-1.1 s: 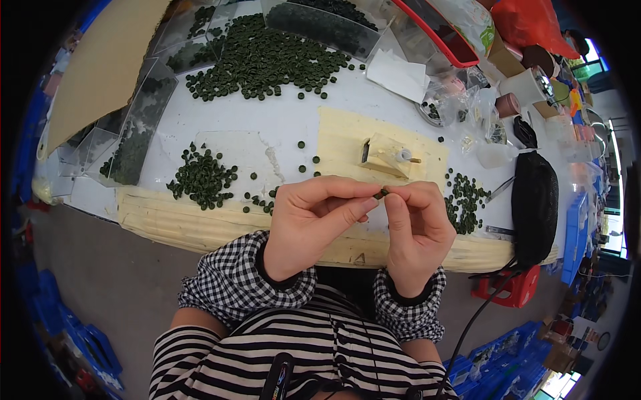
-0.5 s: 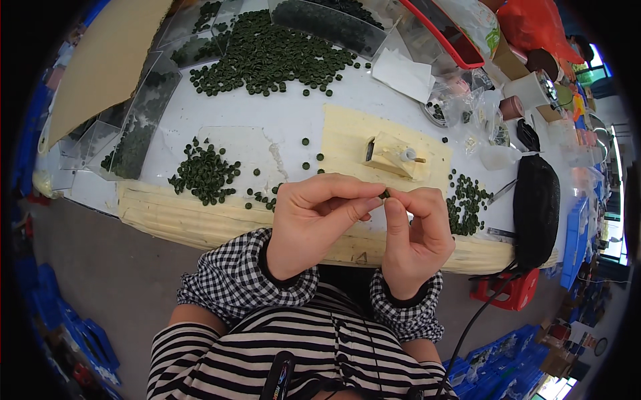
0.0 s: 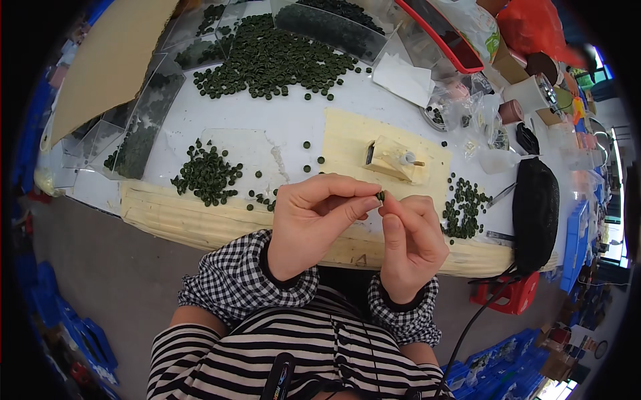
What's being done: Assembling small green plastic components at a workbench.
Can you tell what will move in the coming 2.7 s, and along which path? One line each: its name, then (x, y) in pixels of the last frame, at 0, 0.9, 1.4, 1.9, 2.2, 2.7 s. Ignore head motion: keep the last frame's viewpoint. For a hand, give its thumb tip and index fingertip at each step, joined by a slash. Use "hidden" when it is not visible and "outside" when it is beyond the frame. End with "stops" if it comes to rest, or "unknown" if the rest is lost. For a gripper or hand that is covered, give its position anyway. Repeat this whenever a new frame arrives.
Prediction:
left hand: (367, 205)/(374, 186) (370, 211)/(380, 193) (367, 215)/(380, 200) (367, 216)/(380, 203) (368, 211)/(379, 194) (368, 213)/(381, 196)
right hand: (378, 215)/(386, 194) (379, 226)/(388, 203) stops

